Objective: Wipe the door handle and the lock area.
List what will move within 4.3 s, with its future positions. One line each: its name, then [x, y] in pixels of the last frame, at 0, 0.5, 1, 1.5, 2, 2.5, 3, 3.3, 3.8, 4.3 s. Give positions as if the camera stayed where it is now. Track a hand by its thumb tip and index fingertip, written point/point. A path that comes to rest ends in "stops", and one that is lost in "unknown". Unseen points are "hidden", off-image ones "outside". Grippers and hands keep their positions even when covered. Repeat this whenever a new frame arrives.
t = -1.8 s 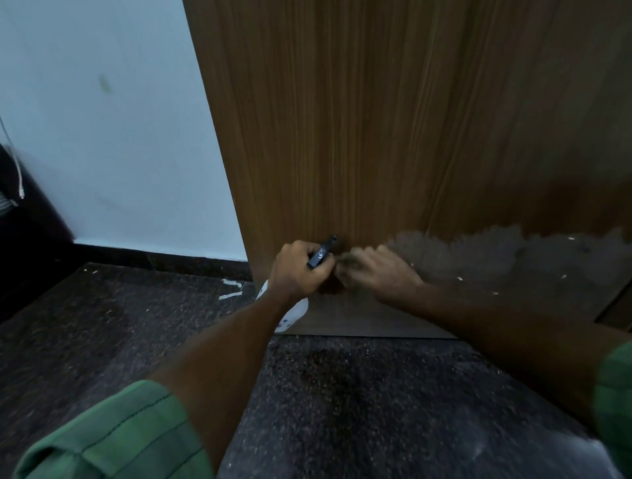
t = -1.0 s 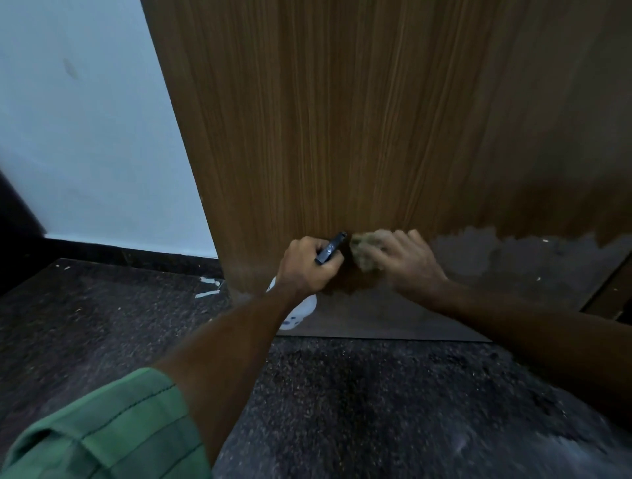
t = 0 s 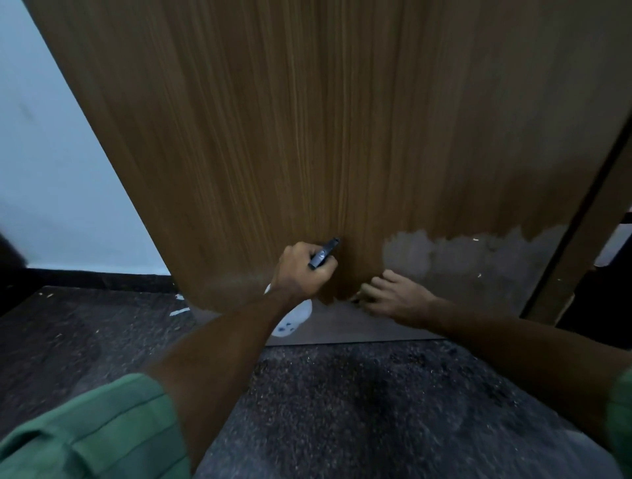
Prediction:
white spray bottle with black nozzle: [297, 312] [328, 312] [347, 311] [370, 302] [393, 310] [423, 312] [427, 323] [445, 318] [472, 309] [472, 322]
checkered cleaning cloth: [363, 296] [378, 284] [405, 256] [423, 242] [455, 237] [472, 256] [506, 234] [486, 289] [522, 260] [552, 237]
left hand: [329, 259]/[316, 274] [359, 257]/[349, 274] [379, 256]/[366, 273] [405, 248]/[394, 265] [425, 259]/[415, 275] [461, 262]/[453, 277] [476, 281]/[459, 293] [486, 273]/[476, 287] [507, 260]/[498, 274] [515, 275]/[499, 288]
right hand: [378, 298]/[363, 295] [396, 287]/[378, 279] [423, 258]/[410, 246] [433, 241]/[420, 235] [464, 246]/[458, 228] [477, 264]/[465, 252] [520, 241]/[517, 223] [494, 294]/[478, 287] [529, 275]/[527, 247] [562, 255]/[563, 229]

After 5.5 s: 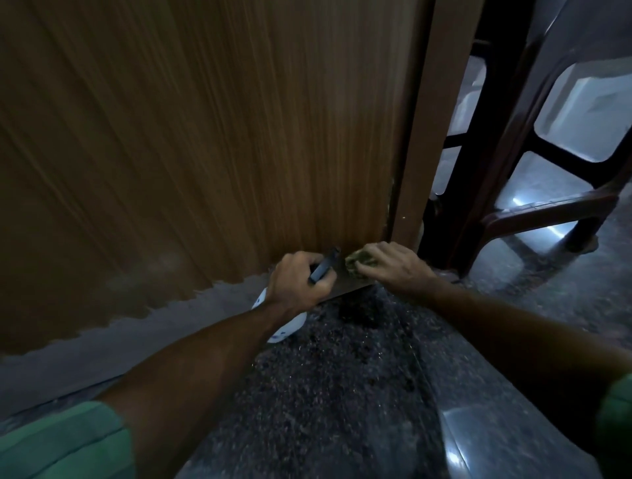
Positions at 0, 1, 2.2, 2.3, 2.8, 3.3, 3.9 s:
white spray bottle with black nozzle: [290, 321] [238, 341] [257, 347] [264, 346] [275, 348] [233, 352] [176, 387]
checkered cleaning cloth: [358, 262] [314, 286] [343, 290] [338, 288] [367, 284] [313, 309] [267, 302]
left hand: [329, 269]/[313, 282] [274, 278]/[256, 297] [290, 291]/[275, 306] [298, 291]/[284, 305] [312, 297]/[298, 310] [264, 292]/[256, 308] [221, 323]/[203, 339]
right hand: [372, 264]/[359, 257] [335, 294]/[312, 283] [350, 290]/[347, 286] [349, 290]/[342, 286] [378, 285]/[369, 278] [323, 311]/[319, 307] [284, 297]/[265, 294]

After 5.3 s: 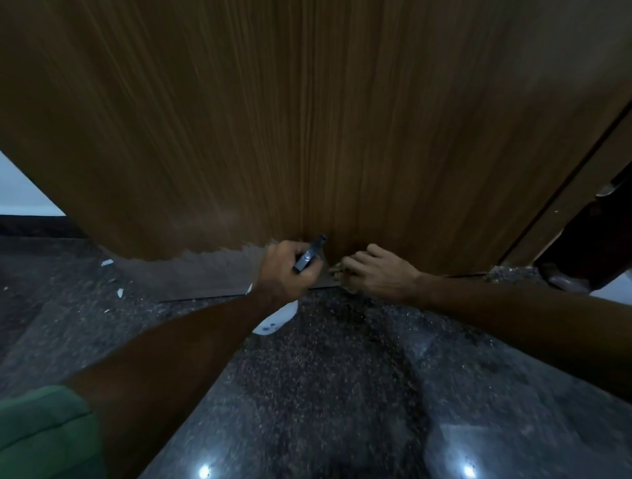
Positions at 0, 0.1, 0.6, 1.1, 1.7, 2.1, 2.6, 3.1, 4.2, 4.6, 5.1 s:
white spray bottle with black nozzle: [280, 312] [278, 313] [287, 316] [254, 330] [213, 345] [194, 352] [212, 344] [185, 360] [117, 378] [116, 392] [127, 393]
checkered cleaning cloth: [342, 275] [332, 250] [346, 278] [319, 263] [264, 242] [249, 248] [314, 291] [244, 256] [198, 286] [239, 294] [255, 297]
left hand: [313, 259]/[301, 273] [312, 259]/[300, 273] [322, 263]/[311, 276] [296, 271]/[281, 289] [259, 282]/[238, 298] [240, 288]/[223, 304] [259, 286]/[242, 300] [225, 288]/[217, 305] [158, 297]/[144, 315] [166, 314]/[153, 317] [178, 312]/[161, 320]
right hand: [360, 278]/[340, 267] [351, 256]/[334, 244] [363, 282]/[347, 273] [335, 266]/[319, 255] [284, 247]/[267, 235] [271, 250]/[251, 237] [314, 294]/[313, 285] [273, 261]/[245, 244] [199, 287]/[197, 278] [246, 295]/[249, 290] [257, 302]/[256, 293]

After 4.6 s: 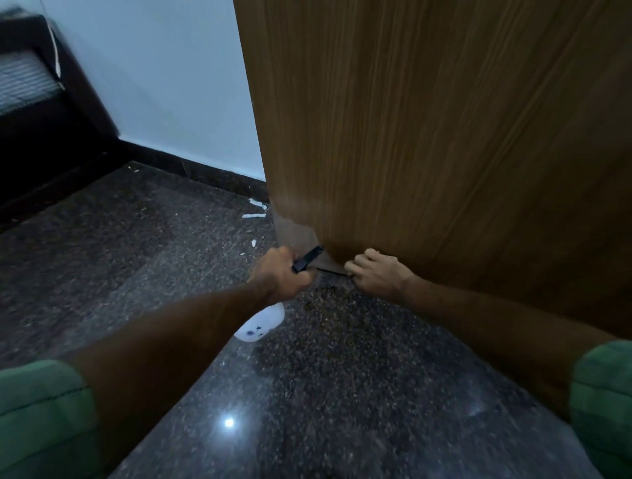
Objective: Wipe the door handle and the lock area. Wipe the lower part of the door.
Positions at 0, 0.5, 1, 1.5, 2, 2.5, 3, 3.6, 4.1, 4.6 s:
white spray bottle with black nozzle: [264, 317] [267, 322] [240, 317] [223, 291] [218, 305] [243, 310] [269, 293] [249, 148] hidden hidden
checkered cleaning cloth: [357, 276] [369, 283] [286, 211] [271, 219] [283, 257] [328, 275] [363, 283] [328, 116] hidden hidden
left hand: [313, 269]/[300, 269] [318, 272]/[300, 274] [283, 264]/[269, 272] [261, 231]/[246, 245] [256, 247]/[243, 262] [284, 255]/[268, 265] [310, 238]/[295, 252] [315, 62]/[298, 95] unknown
right hand: [365, 278]/[366, 275] [372, 287]/[369, 280] [305, 213]/[290, 201] [275, 230]/[265, 211] [288, 257]/[285, 251] [333, 274]/[333, 267] [365, 283]/[361, 272] [331, 129]/[328, 120] unknown

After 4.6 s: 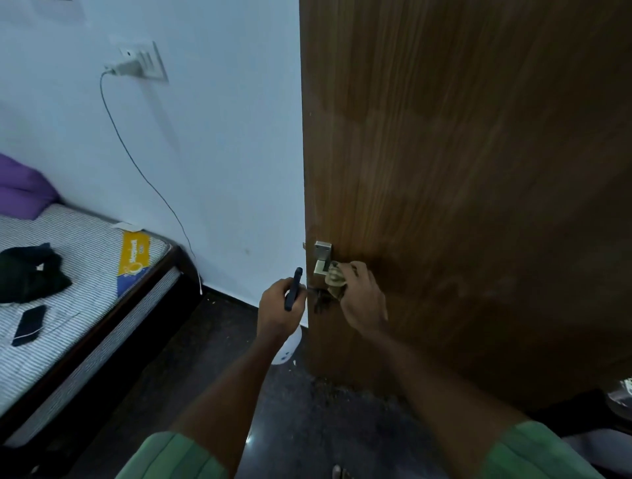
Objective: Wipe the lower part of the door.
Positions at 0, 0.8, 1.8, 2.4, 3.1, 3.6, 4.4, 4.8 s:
white spray bottle with black nozzle: [289, 341] [263, 344] outside outside outside outside hidden hidden
checkered cleaning cloth: [336, 279] [328, 293] outside outside outside outside hidden hidden
brown wooden door: [459, 207] [467, 228] [556, 444] outside outside hidden hidden hidden
left hand: [304, 288]/[302, 297] [290, 294]/[294, 287] outside outside outside outside unknown
right hand: [349, 287]/[341, 265] [329, 290]/[337, 289] outside outside outside outside unknown

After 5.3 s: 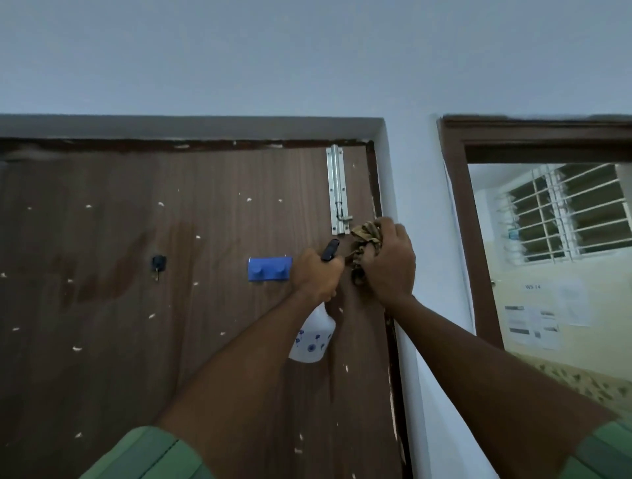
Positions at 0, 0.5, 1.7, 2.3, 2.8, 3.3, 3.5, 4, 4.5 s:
white spray bottle with black nozzle: [315, 328] [317, 268] [306, 234] [287, 246] [243, 249] [242, 248] [238, 243] [213, 254] [183, 255]
checkered cleaning cloth: [364, 246] [362, 206] [354, 185] [356, 186] [331, 197] [296, 205] [299, 168] [284, 181] [244, 216]
left hand: [336, 259]/[337, 274] [349, 210]/[342, 221] [337, 181]/[334, 193] [318, 190]/[316, 204] [284, 193]/[277, 204] [281, 187]/[274, 202] [277, 186]/[271, 198] [252, 195]/[249, 209] [224, 194]/[219, 209]
right hand: [375, 246]/[375, 228] [371, 211]/[368, 202] [359, 194]/[350, 184] [365, 178]/[351, 163] [302, 220]/[297, 189] [283, 226]/[269, 200] [306, 179]/[298, 144] [288, 192]/[278, 163] [253, 222]/[230, 212]

